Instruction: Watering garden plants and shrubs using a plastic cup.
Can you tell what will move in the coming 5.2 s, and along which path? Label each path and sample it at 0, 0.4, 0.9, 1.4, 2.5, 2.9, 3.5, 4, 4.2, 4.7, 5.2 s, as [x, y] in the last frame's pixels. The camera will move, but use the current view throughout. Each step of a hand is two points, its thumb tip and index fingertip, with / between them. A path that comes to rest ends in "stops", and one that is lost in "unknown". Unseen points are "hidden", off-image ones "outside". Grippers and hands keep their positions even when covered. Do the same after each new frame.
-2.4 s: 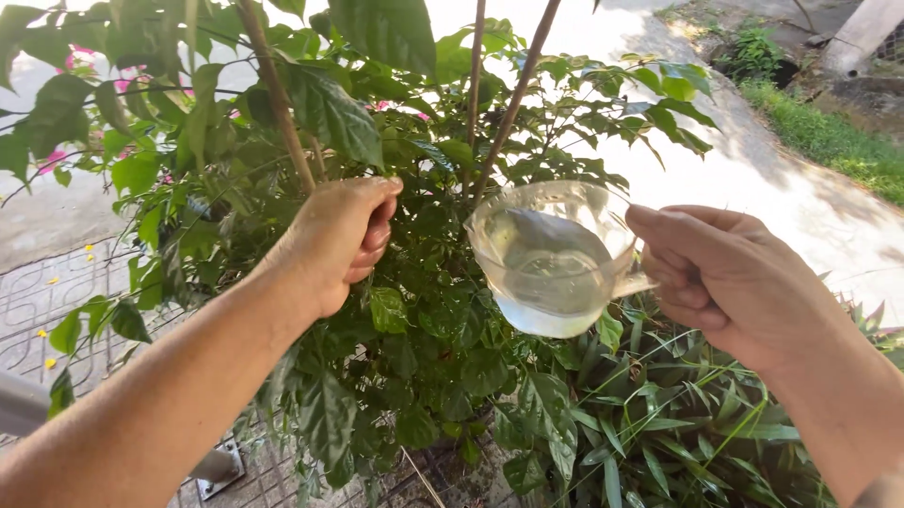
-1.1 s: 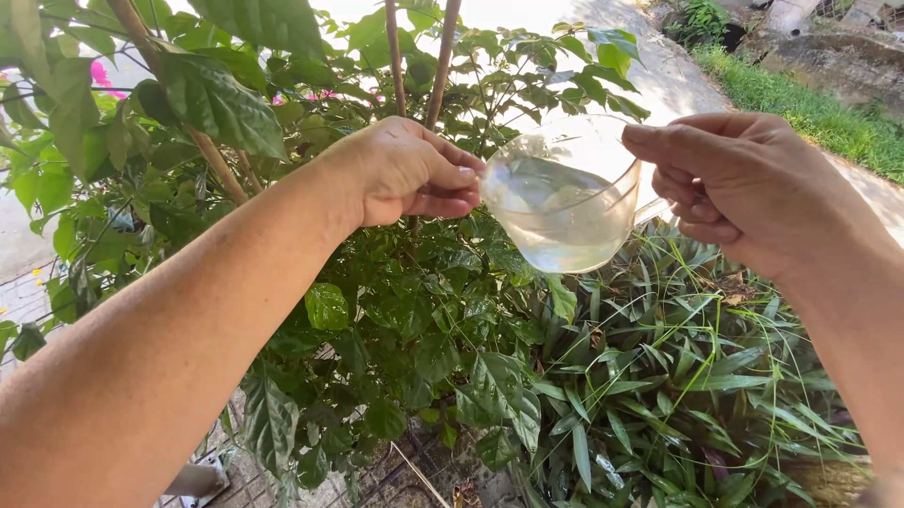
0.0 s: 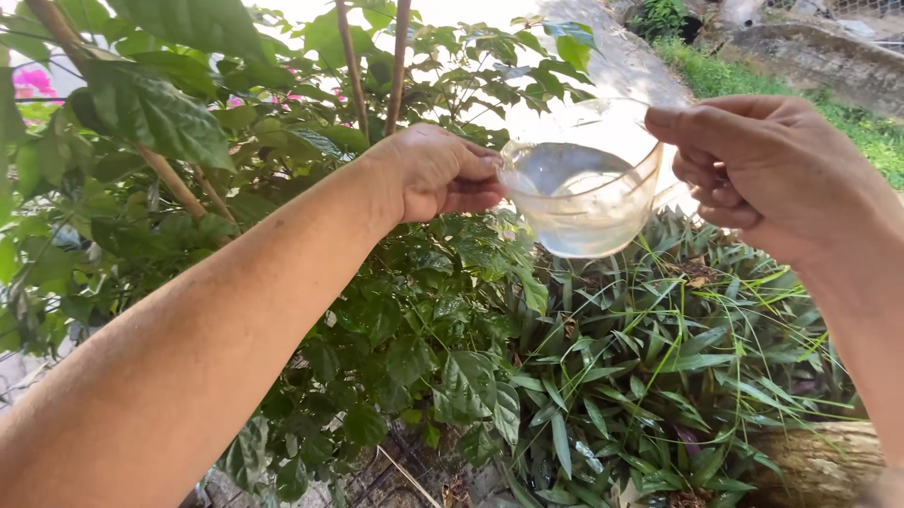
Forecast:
clear plastic measuring cup: [582, 183] [590, 188] [571, 177] [568, 207] [550, 199] [532, 172] [528, 227] [448, 207] [452, 205] [401, 213] [359, 220]
left hand: [494, 168]/[500, 170] [465, 156]/[472, 140] [491, 185]/[494, 180] [435, 150]/[435, 153] [458, 206]/[461, 203] [448, 161]/[455, 159] [393, 214]/[407, 220] [375, 210]/[376, 211] [343, 199]/[364, 226] [323, 247]/[326, 241] [306, 229]/[312, 221]
right hand: [651, 126]/[684, 160] [665, 132]/[703, 164] [644, 124]/[666, 155] [640, 159]/[678, 200] [614, 148]/[635, 186] [595, 115]/[626, 154] [591, 179]/[620, 218] [515, 145]/[558, 187] [517, 149]/[567, 186] [467, 158]/[496, 190] [413, 156]/[466, 195]

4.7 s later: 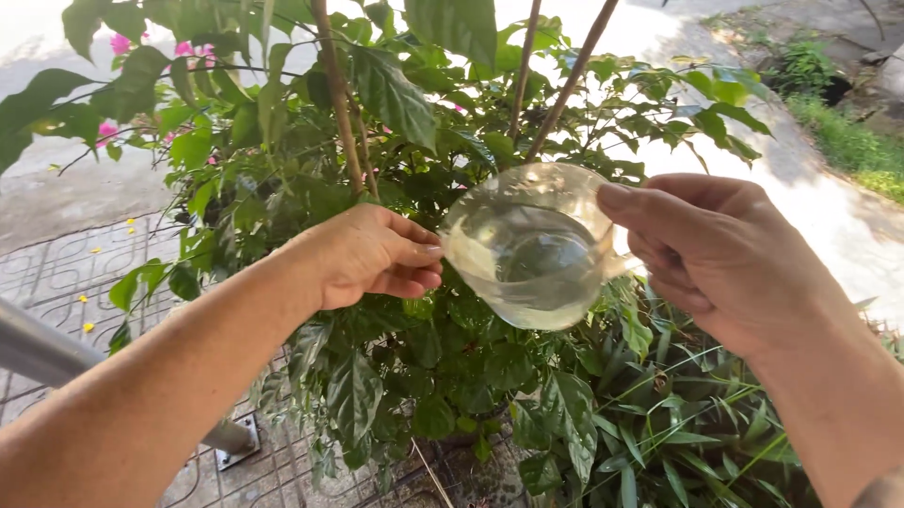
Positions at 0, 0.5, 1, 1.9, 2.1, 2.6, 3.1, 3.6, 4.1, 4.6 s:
clear plastic measuring cup: [533, 246] [500, 246] [481, 239] [692, 223] [731, 183] [715, 286] [673, 227] [719, 293] [651, 233] [719, 302]
left hand: [438, 258]/[440, 251] [428, 238]/[433, 231] [415, 220]/[416, 215] [605, 187]/[601, 193] [612, 118]/[615, 109] [560, 194]/[558, 193] [580, 181]/[580, 180] [545, 170]/[541, 193] [568, 181]/[568, 182] [565, 175]/[562, 179]
right hand: [612, 208]/[637, 245] [566, 197]/[614, 246] [551, 192]/[589, 232] [801, 182]/[832, 216] [857, 134]/outside [819, 254]/[839, 289] [781, 193]/[799, 221] [821, 268]/[861, 314] [749, 205]/[773, 232] [836, 286]/[866, 324]

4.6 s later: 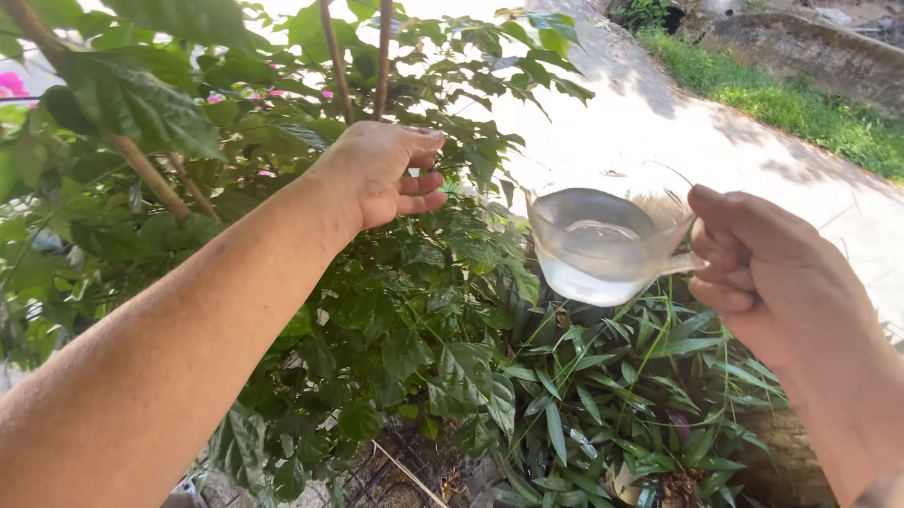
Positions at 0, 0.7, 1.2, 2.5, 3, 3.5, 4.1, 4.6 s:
clear plastic measuring cup: [606, 236] [718, 258] [760, 351] outside outside outside outside outside
left hand: [441, 138]/[442, 142] [640, 222]/[633, 222] [656, 255]/[662, 283] outside [872, 279]/[851, 292] [847, 200]/[848, 209] outside/[894, 145] outside
right hand: [695, 200]/[722, 229] [820, 230]/[854, 260] [894, 354]/outside outside outside outside outside outside

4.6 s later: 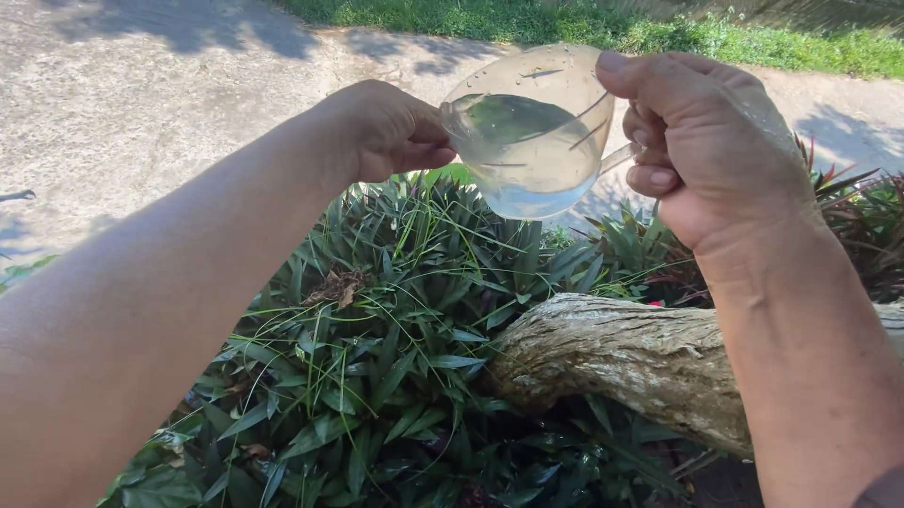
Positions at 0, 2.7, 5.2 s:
left hand: [454, 138]/[452, 138] [899, 261]/[865, 269] [861, 246]/[869, 259]

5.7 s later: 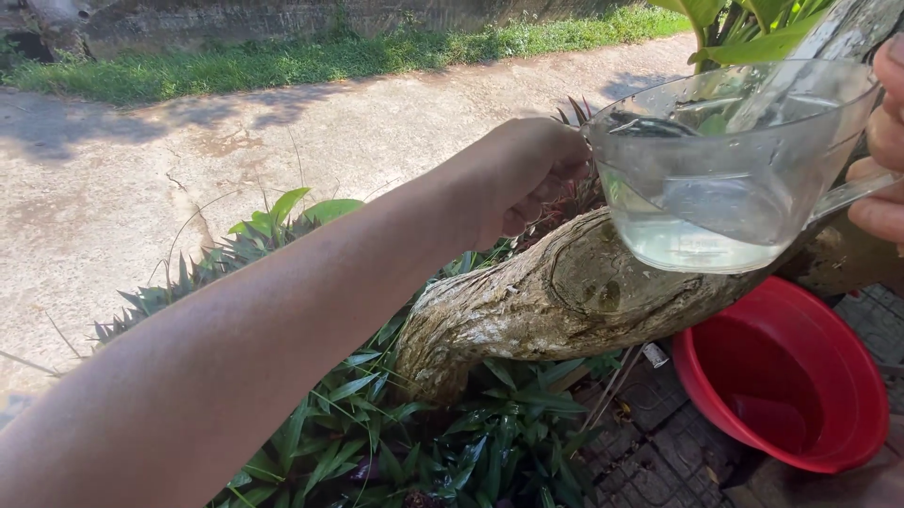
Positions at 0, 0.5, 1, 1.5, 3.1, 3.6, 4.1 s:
clear plastic measuring cup: hidden [732, 181] [618, 173] [489, 175] [530, 97] [508, 98] [487, 100]
left hand: [577, 156]/[574, 178] [587, 183]/[596, 193] [555, 76]/[532, 89] [486, 121]/[489, 126] [478, 21]/[503, 80] unknown

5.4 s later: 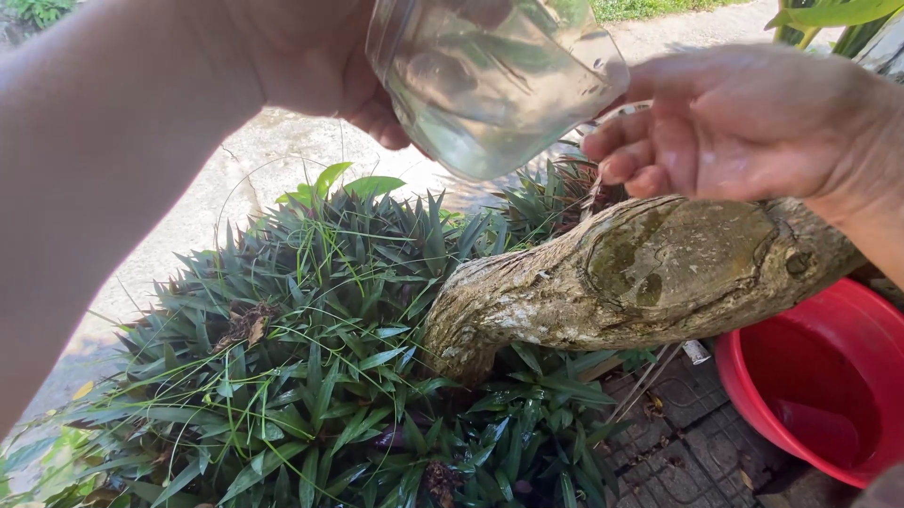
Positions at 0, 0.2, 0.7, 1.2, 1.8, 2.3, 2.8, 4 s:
clear plastic measuring cup: [490, 96] [481, 99] [466, 118] [455, 98] [535, 61] [533, 51] [562, 59] [569, 89]
right hand: [604, 76]/[588, 123] [560, 66]/[519, 90] [536, 118]/[528, 137] [560, 158]/[540, 169] [592, 118]/[563, 136] [569, 128]/[536, 151] [705, 142]/[686, 132] [615, 181]/[582, 202]

